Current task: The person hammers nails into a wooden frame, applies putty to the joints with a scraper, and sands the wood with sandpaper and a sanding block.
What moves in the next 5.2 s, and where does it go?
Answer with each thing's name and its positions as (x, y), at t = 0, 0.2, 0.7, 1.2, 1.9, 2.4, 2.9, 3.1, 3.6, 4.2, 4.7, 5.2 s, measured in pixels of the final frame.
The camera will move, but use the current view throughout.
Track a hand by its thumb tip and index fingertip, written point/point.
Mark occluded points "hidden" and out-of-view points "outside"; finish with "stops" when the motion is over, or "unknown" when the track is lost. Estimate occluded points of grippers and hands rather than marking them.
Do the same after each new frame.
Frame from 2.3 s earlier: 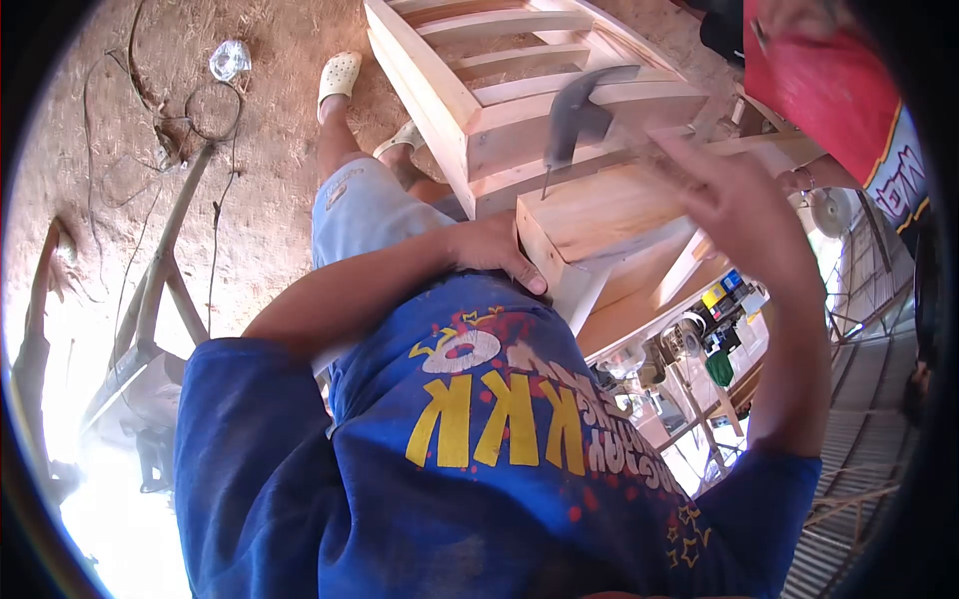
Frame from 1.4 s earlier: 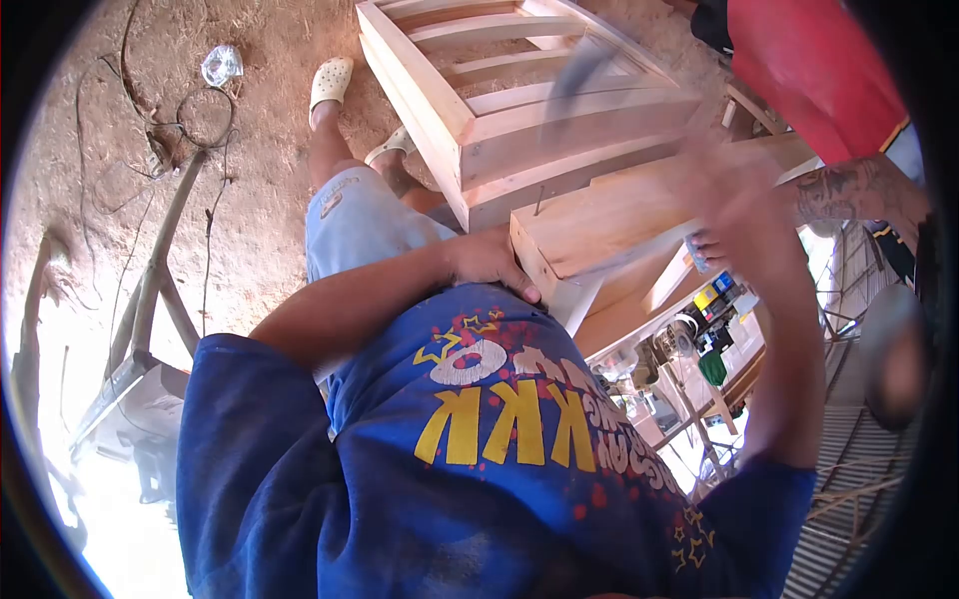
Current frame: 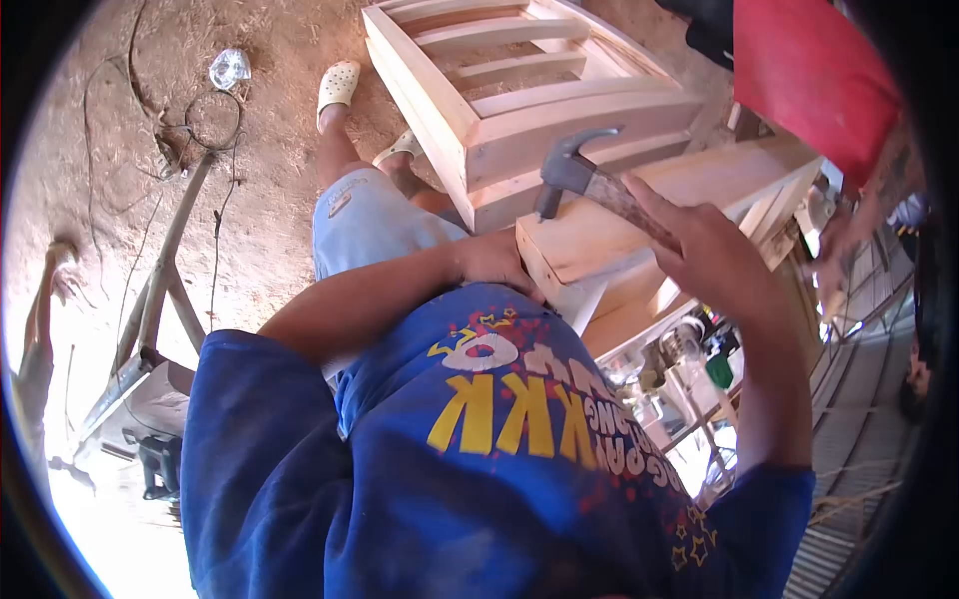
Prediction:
claw hammer with wooden handle: (622, 199) (820, 126) (825, 119) (795, 109) (618, 198) (608, 220) (691, 333) (628, 344) (598, 338) (662, 350) (689, 311) (704, 251)
metal nail: hidden hidden hidden hidden hidden hidden (626, 265) (626, 265) (608, 250) (553, 210) (563, 243) (564, 243)
left hand: (535, 307)/(569, 265) (537, 308)/(572, 265) (539, 306)/(573, 259) (536, 310)/(568, 266) (530, 307)/(567, 263) (534, 312)/(570, 265) (503, 223)/(494, 211) (671, 339)/(676, 327) (628, 274)/(628, 266) (562, 228)/(554, 227) (567, 239)/(567, 242) (568, 242)/(563, 249)
right hand: (668, 244)/(645, 189) (795, 109)/(809, 81) (762, 113)/(767, 61) (741, 111)/(761, 64) (668, 229)/(637, 167) (649, 261)/(623, 199) (671, 338)/(673, 344) (620, 343)/(615, 347) (595, 339)/(591, 338) (644, 352)/(647, 352) (670, 331)/(679, 329) (691, 278)/(699, 250)

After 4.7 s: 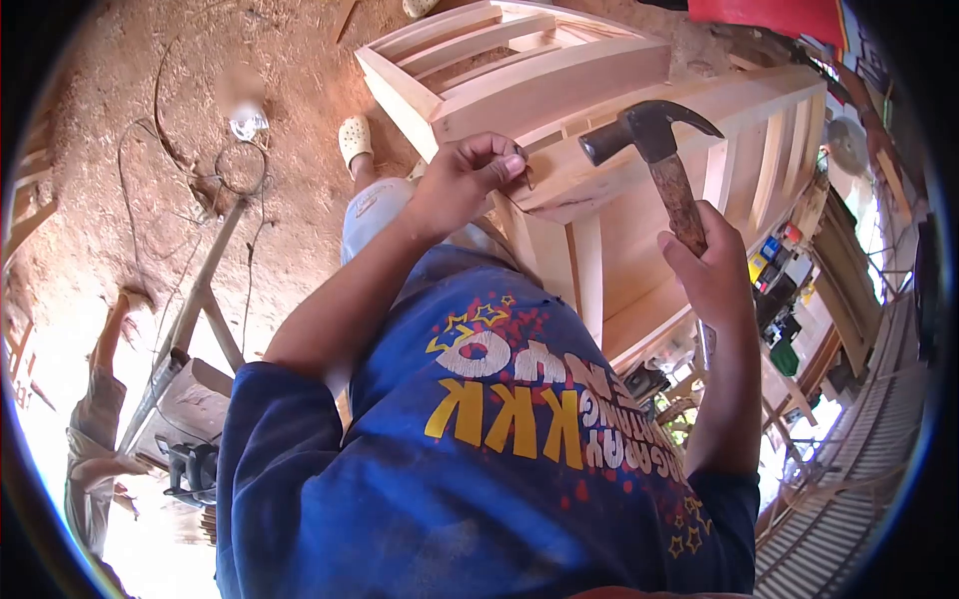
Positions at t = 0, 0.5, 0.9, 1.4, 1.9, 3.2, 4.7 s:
claw hammer with wooden handle: (682, 210) (651, 117) (649, 65) outside (772, 24) (623, 45) (598, 54)
metal nail: (526, 175) (513, 166) (503, 166) (496, 163) (490, 184) stops
left hand: (519, 162)/(523, 168) (521, 165)/(522, 176) (520, 166)/(521, 181) (522, 175)/(526, 184) (465, 167)/(482, 169) (507, 177)/(544, 178) (511, 187)/(544, 184)
right hand: (667, 237)/(679, 237) (647, 148)/(648, 121) (641, 90)/(636, 27) (680, 15)/outside outside (686, 85)/(632, 31) (668, 96)/(624, 49)

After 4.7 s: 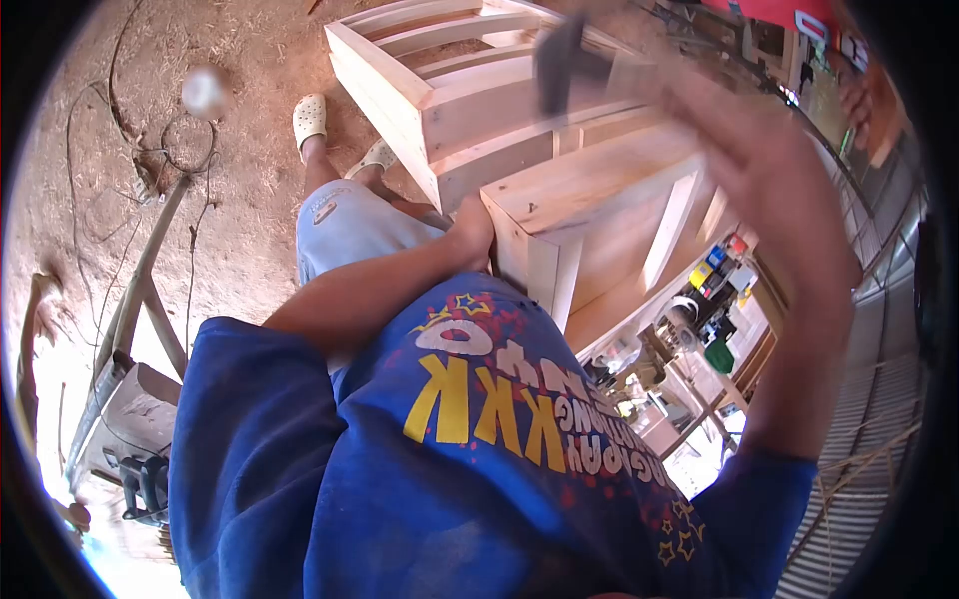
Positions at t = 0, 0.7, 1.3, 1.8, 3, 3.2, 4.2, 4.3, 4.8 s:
claw hammer with wooden handle: (652, 87) (816, 111) (746, 94) (752, 98) (610, 285) (593, 323) (570, 376) (568, 376) (581, 388)
left hand: (494, 188)/(526, 187) (493, 186)/(522, 186) (494, 191)/(525, 189) (495, 197)/(524, 194) (519, 218)/(513, 203) (564, 276)/(538, 230) (647, 286)/(658, 251) (670, 271)/(682, 232) (620, 300)/(618, 282)
right hand: (709, 143)/(678, 89) (767, 81)/(774, 34) (697, 149)/(696, 89) (710, 149)/(714, 71) (608, 324)/(625, 304) (600, 360)/(605, 349) (566, 393)/(574, 390) (564, 393)/(576, 391) (588, 396)/(595, 394)

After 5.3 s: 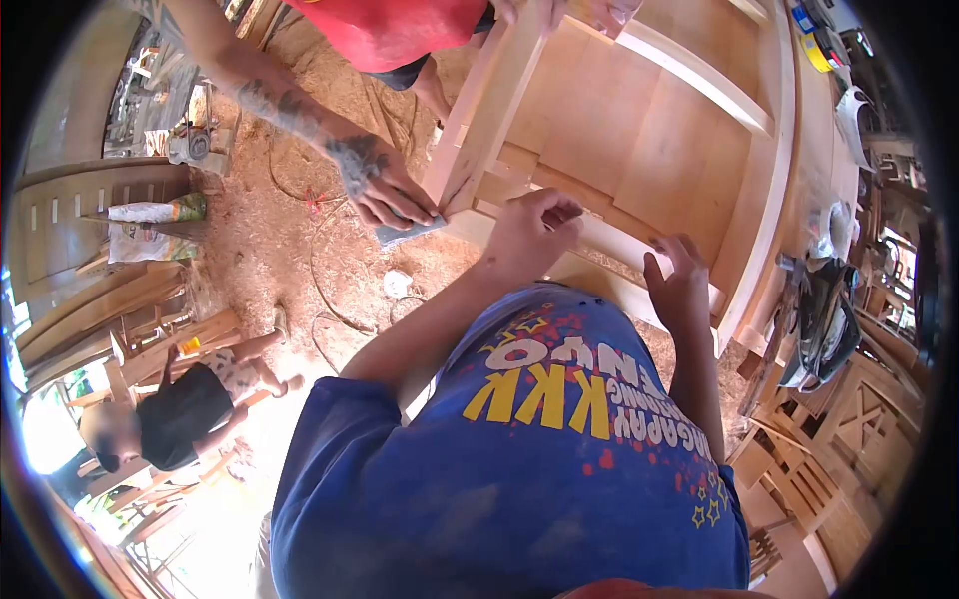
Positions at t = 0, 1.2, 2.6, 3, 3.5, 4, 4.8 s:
dark flat putty scraper: (411, 229) (411, 229) (411, 229) (411, 229) (411, 229) (411, 229) (340, 223)
left hand: (578, 225)/(576, 214) (415, 151)/(405, 138) (350, 233)/(347, 218) (340, 204)/(343, 188) (401, 206)/(404, 170) (412, 189)/(422, 186) (350, 215)/(343, 208)
right hand: (655, 256)/(660, 243) (654, 247)/(654, 237) (465, 210)/(472, 199) (444, 210)/(454, 202) (523, 252)/(530, 243) (518, 290)/(528, 281) (305, 257)/(355, 247)

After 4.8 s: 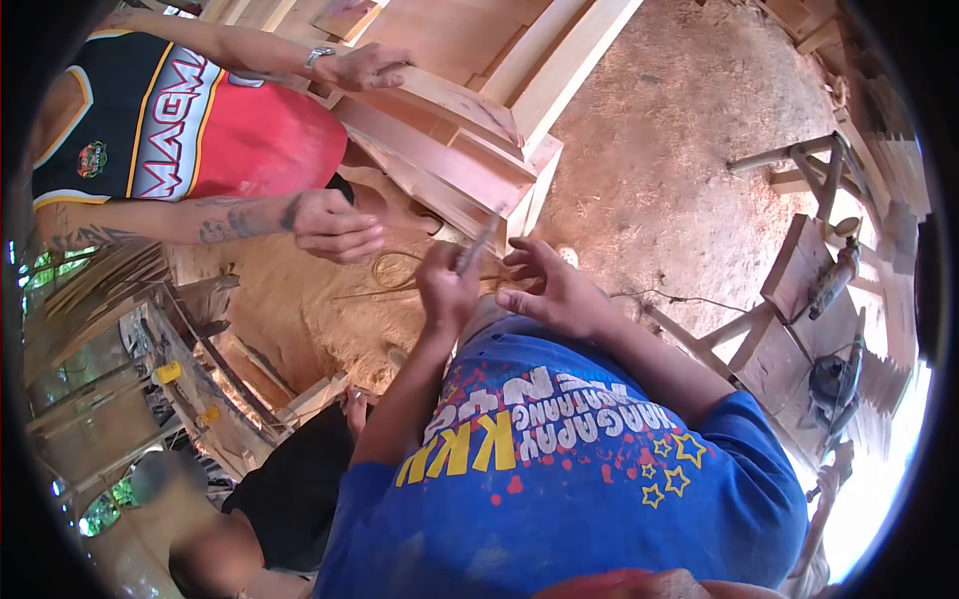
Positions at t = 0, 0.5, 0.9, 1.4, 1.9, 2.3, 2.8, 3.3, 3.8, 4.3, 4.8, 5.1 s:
dark flat putty scraper: (478, 244) (570, 206) (507, 199) (475, 293) (533, 208) (555, 180) (515, 96) (520, 122) (505, 173) (387, 146) (526, 222) (525, 198)
square wooden block with putty: (346, 16) (346, 16) (346, 16) (367, 10) outside (402, 59) (443, 74) (449, 75) (443, 69) (438, 73) (415, 42) (416, 42)
left hand: (476, 251)/(466, 261) (538, 243)/(539, 234) (337, 44)/(301, 31) (348, 25)/(317, 1) outside (377, 21)/(411, 26) (414, 37)/(432, 45) (412, 37)/(424, 49) (407, 36)/(428, 45) (394, 30)/(420, 32) (418, 19)/(428, 25) (423, 25)/(434, 33)
right hand: (502, 299)/(513, 244) (572, 216)/(572, 199) (508, 221)/(526, 190) (472, 308)/(504, 293) (537, 220)/(552, 199) (561, 196)/(562, 172) (540, 105)/(517, 97) (542, 123)/(523, 120) (521, 189)/(496, 166) (419, 184)/(399, 152) (518, 236)/(528, 209) (517, 205)/(532, 189)

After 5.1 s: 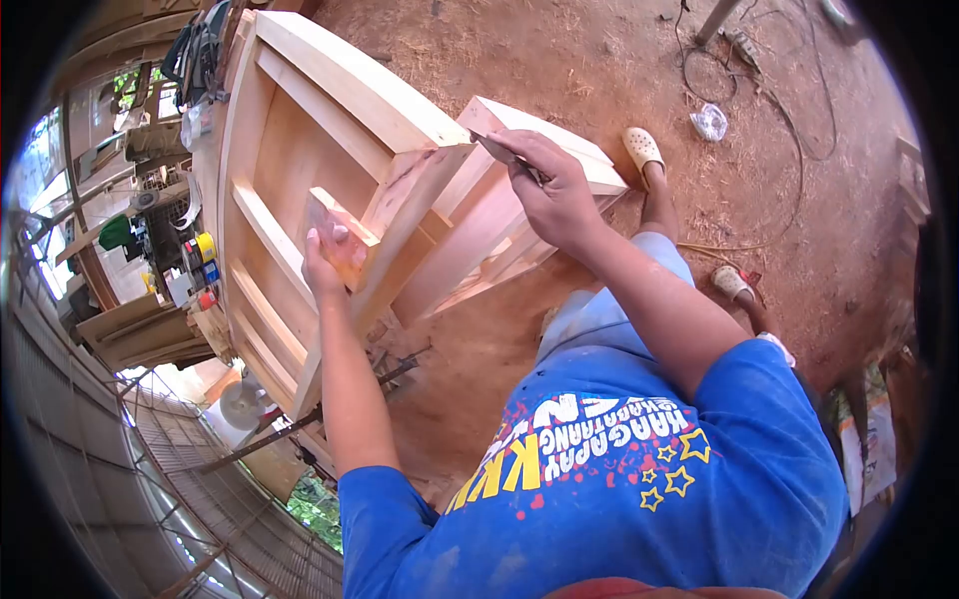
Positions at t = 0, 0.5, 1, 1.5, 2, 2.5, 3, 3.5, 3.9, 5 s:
dark flat putty scraper: (502, 151) (469, 160) (462, 168) (467, 183) (447, 184) (463, 175) (462, 172) (463, 196) (506, 148) (494, 160)
right hand: (515, 163)/(491, 140) (468, 197)/(465, 155) (473, 206)/(452, 161) (476, 203)/(459, 158) (451, 203)/(442, 169) (474, 204)/(450, 166) (483, 203)/(460, 167) (472, 206)/(442, 178) (522, 157)/(489, 129) (510, 174)/(490, 144)

